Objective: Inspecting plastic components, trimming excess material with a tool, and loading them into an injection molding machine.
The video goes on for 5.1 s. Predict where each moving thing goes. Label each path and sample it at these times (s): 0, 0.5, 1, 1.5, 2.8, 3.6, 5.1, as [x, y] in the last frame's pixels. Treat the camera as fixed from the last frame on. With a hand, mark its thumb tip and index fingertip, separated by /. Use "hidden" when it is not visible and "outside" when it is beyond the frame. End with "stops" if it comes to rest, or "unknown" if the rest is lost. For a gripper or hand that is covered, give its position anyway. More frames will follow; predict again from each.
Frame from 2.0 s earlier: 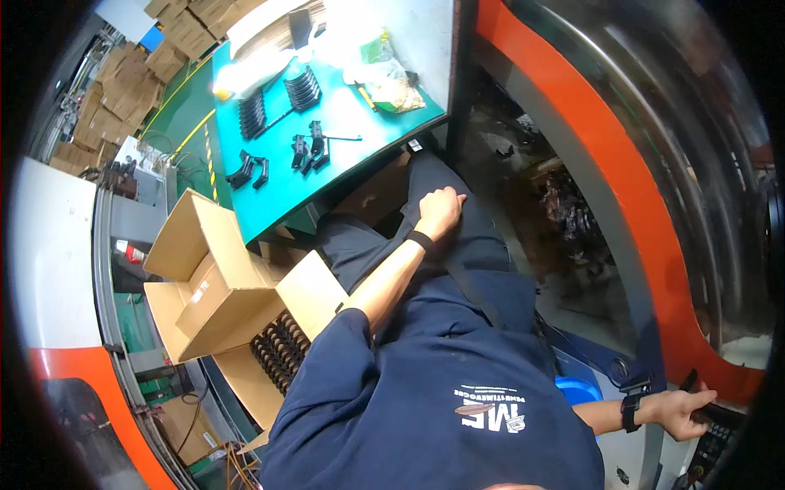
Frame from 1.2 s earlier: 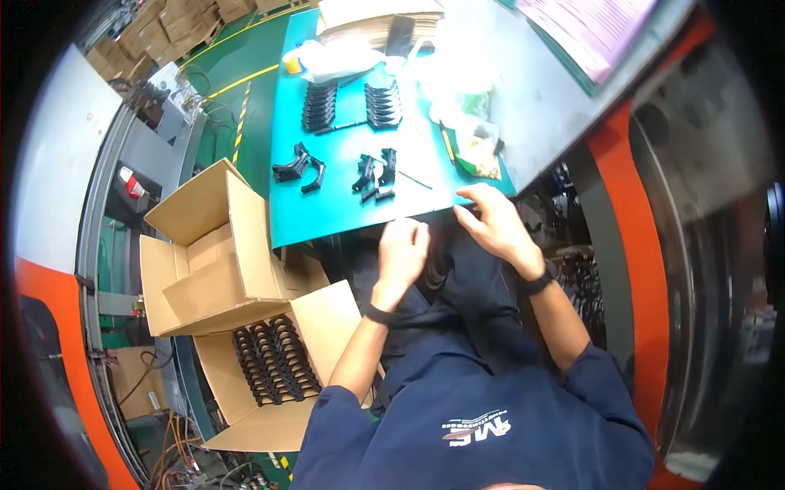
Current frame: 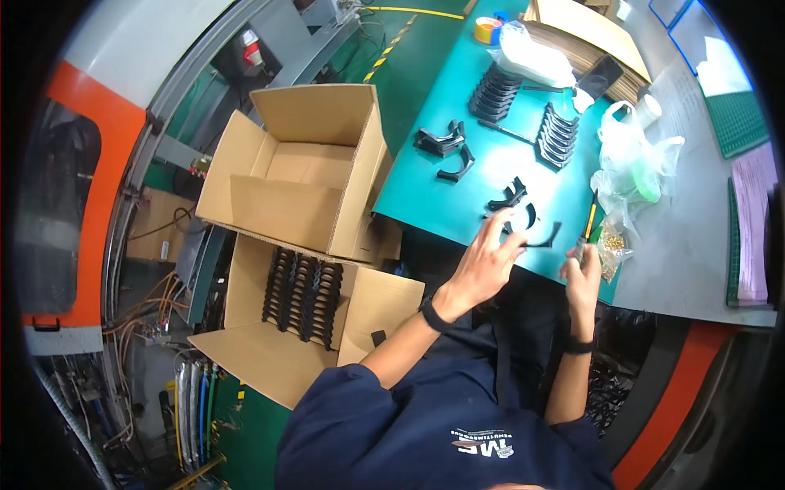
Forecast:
black curved plastic clamp: [540, 244] [522, 283] [507, 285] [515, 284] [502, 278] [477, 326] [409, 326]
trimming knife with taped handle: [579, 251] [562, 283] [569, 282] [576, 281] [546, 272] [488, 289] [412, 290]
empty open cardboard box: [300, 175] [300, 175] [300, 175] [299, 176] [307, 191] [305, 201] [306, 189]
left hand: [519, 250]/[523, 239] [504, 293]/[513, 284] [494, 292]/[484, 250] [355, 201]/[331, 187] [303, 223]/[285, 243] [299, 264]/[305, 268] [336, 296]/[339, 307]
right hand: [571, 259]/[571, 254] [541, 278]/[545, 260] [540, 274]/[537, 251] [542, 285]/[552, 258] [518, 275]/[528, 254] [476, 301]/[467, 290] [402, 303]/[408, 311]

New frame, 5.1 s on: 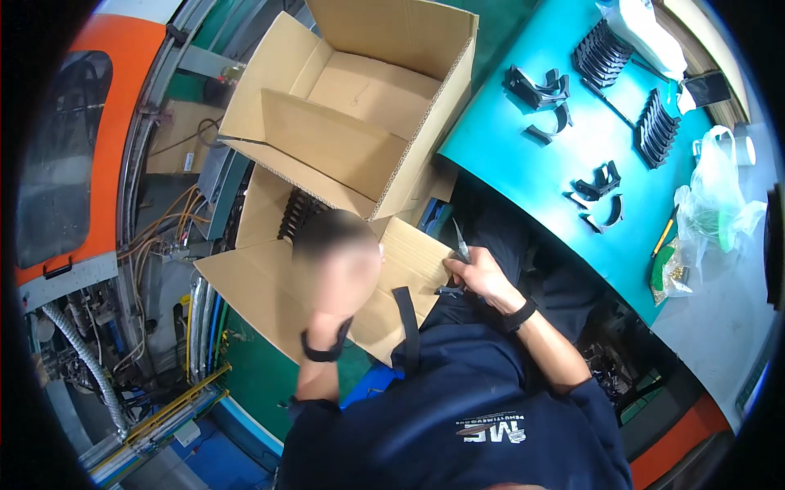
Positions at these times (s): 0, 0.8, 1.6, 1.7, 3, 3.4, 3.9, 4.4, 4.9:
black curved plastic clamp: [451, 290] [497, 303] [505, 304] [506, 304] [558, 325] [603, 360] [597, 361] [598, 339] [582, 330]
trimming knife with taped handle: [462, 247] [511, 262] [524, 265] [524, 266] [609, 307] [644, 368] [638, 373] [624, 377] [606, 366]
left hand: [378, 250]/[378, 260] [289, 188]/[270, 184] [308, 205]/[276, 192] [313, 202]/[285, 187] [557, 343]/[566, 285] [592, 388]/[607, 289] [588, 367]/[603, 301] [578, 325]/[593, 288] [587, 351]/[599, 291]
right hand: [449, 262]/[454, 271] [492, 272]/[488, 266] [503, 274]/[500, 267] [504, 275]/[501, 267] [587, 302]/[578, 281] [616, 370]/[616, 342] [614, 366]/[621, 342] [608, 375]/[612, 338] [567, 355]/[589, 331]

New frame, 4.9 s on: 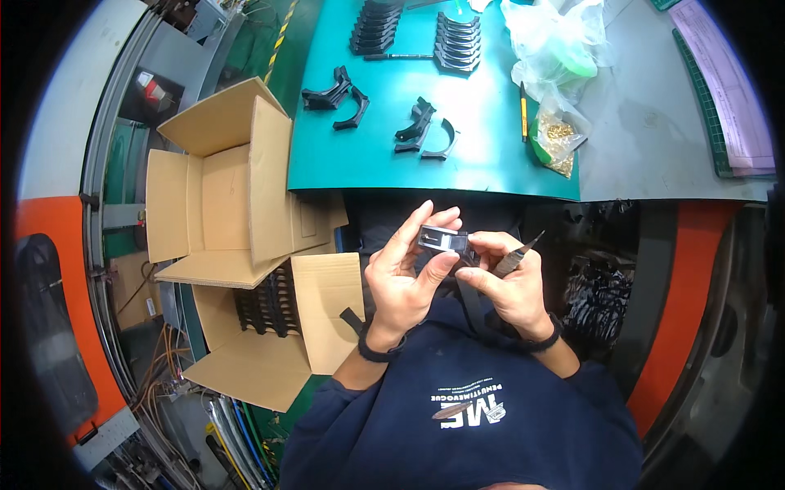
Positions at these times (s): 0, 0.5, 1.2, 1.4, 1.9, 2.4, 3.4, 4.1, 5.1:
black curved plastic clamp: [446, 241] [450, 249] [412, 265] [411, 266] [402, 261] [404, 258] [399, 264] [437, 247] [480, 60]
trimming knife with taped handle: [514, 258] [513, 262] [464, 262] [447, 269] [437, 266] [437, 264] [473, 255] [516, 228] [530, 214]
left hand: [456, 255]/[428, 199] [417, 241]/[435, 206] [419, 271]/[433, 250] [417, 274]/[427, 250] [408, 265]/[422, 255] [406, 262]/[416, 256] [382, 250]/[418, 271] [393, 236]/[390, 198] [393, 54]/[381, 20]
right hand: [460, 274]/[465, 239] [462, 272]/[467, 245] [464, 273]/[478, 233] [447, 277]/[461, 242] [436, 277]/[450, 245] [436, 277]/[449, 247] [448, 262]/[457, 238] [475, 236]/[468, 234] [496, 214]/[484, 209]

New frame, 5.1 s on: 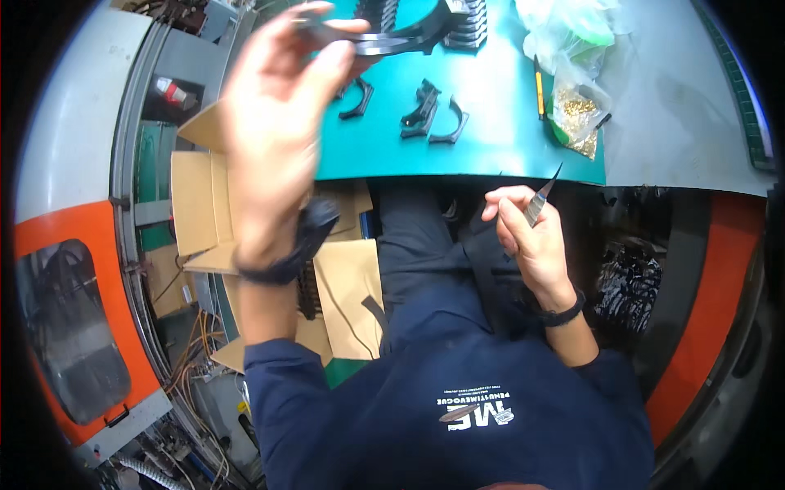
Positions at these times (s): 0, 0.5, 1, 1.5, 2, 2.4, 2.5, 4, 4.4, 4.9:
black curved plastic clamp: [386, 43] [455, 56] stops
black curved plastic clamp: [418, 109] [418, 109] [418, 109] [418, 109] [418, 109] [369, 92] [366, 90] [469, 265] stops
trimming knife with taped handle: [538, 203] [565, 209] [551, 214] [557, 217] [555, 225] [527, 228] [529, 230] [550, 243] stops
black marker pen: [395, 41] [395, 41] [413, 41] [515, 69] [519, 61] stops
left hand: [341, 50]/[331, 15] [443, 52]/[442, 55] [408, 44]/[409, 35] [503, 62]/[509, 58] [396, 106]/[381, 102] [388, 91]/[370, 77] [375, 91]/[359, 77] [466, 277]/[430, 207] [460, 265]/[424, 200] [441, 250]/[424, 206]
right hand: [498, 204]/[487, 198] [532, 205]/[527, 199] [520, 214]/[516, 207] [528, 218]/[524, 211] [528, 223]/[523, 221] [500, 230]/[495, 226] [498, 232]/[495, 225] [504, 240]/[505, 207] [513, 238]/[506, 205] [497, 245]/[502, 205]

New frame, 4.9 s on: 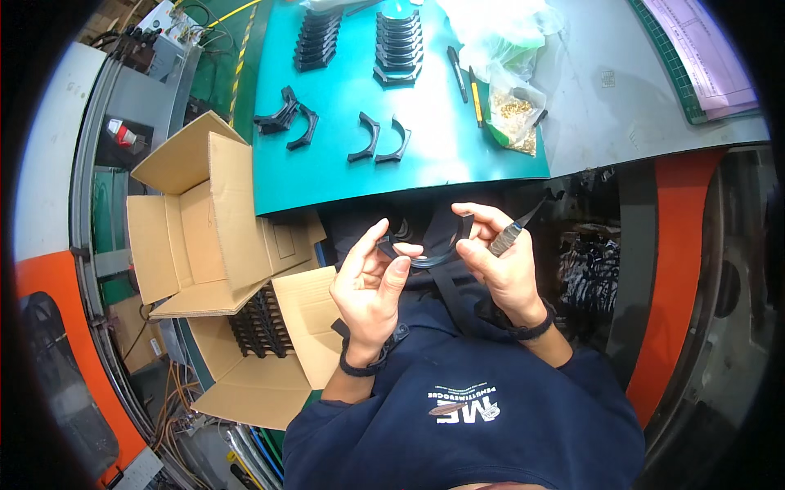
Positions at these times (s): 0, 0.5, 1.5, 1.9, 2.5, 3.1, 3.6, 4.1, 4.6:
black curved plastic clamp: [428, 261] [425, 265] [445, 239] [441, 234] [442, 237] [450, 249] [441, 251] [430, 254] [391, 257]
trimming knife with taped handle: [509, 234] [465, 244] [477, 224] [478, 228] [474, 234] [507, 232] [503, 238] [487, 226] [464, 246]
left hand: [403, 257]/[381, 219] [408, 253]/[400, 223] [480, 299]/[474, 273] [468, 295]/[489, 283] [473, 297]/[477, 298] [412, 248]/[411, 216] [399, 243]/[409, 215] [400, 259]/[422, 233] [407, 263]/[407, 256]
right hand: [455, 245]/[455, 208] [436, 263]/[419, 265] [456, 231]/[437, 253] [462, 237]/[441, 255] [458, 241]/[435, 266] [477, 244]/[464, 230] [459, 252]/[458, 235] [462, 235]/[446, 248] [457, 254]/[468, 216]

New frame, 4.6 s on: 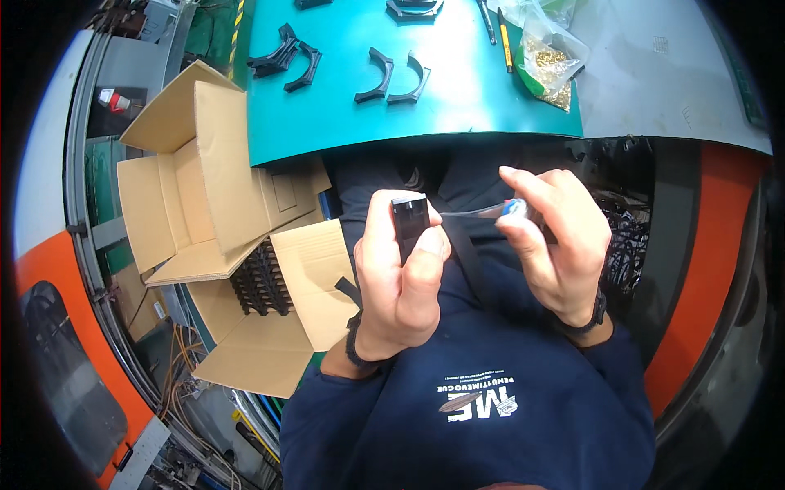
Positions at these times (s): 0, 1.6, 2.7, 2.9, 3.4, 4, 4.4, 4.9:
black curved plastic clamp: [411, 224] [418, 198] [423, 14] stops
black curved plastic clamp: [384, 77] [384, 77] [384, 77] [384, 77] [383, 62] [461, 201] [472, 205] [477, 207]
trimming knife with taped handle: [500, 211] [500, 188] [516, 185] [517, 184] [517, 178] [555, 190] [561, 197] [559, 213]
left hand: [430, 230]/[428, 219] [394, 178]/[428, 200] [414, 24]/[414, 13] [410, 16]/[399, 11] [382, 81]/[377, 77] [465, 213]/[407, 143] [468, 217]/[409, 146] [437, 191]/[418, 144]
right hand: [490, 219]/[508, 174] [500, 195]/[511, 182] [515, 188]/[519, 180] [516, 188]/[520, 179] [499, 174]/[502, 163] [500, 193]/[499, 138] [503, 205]/[505, 142] [514, 228]/[495, 186]

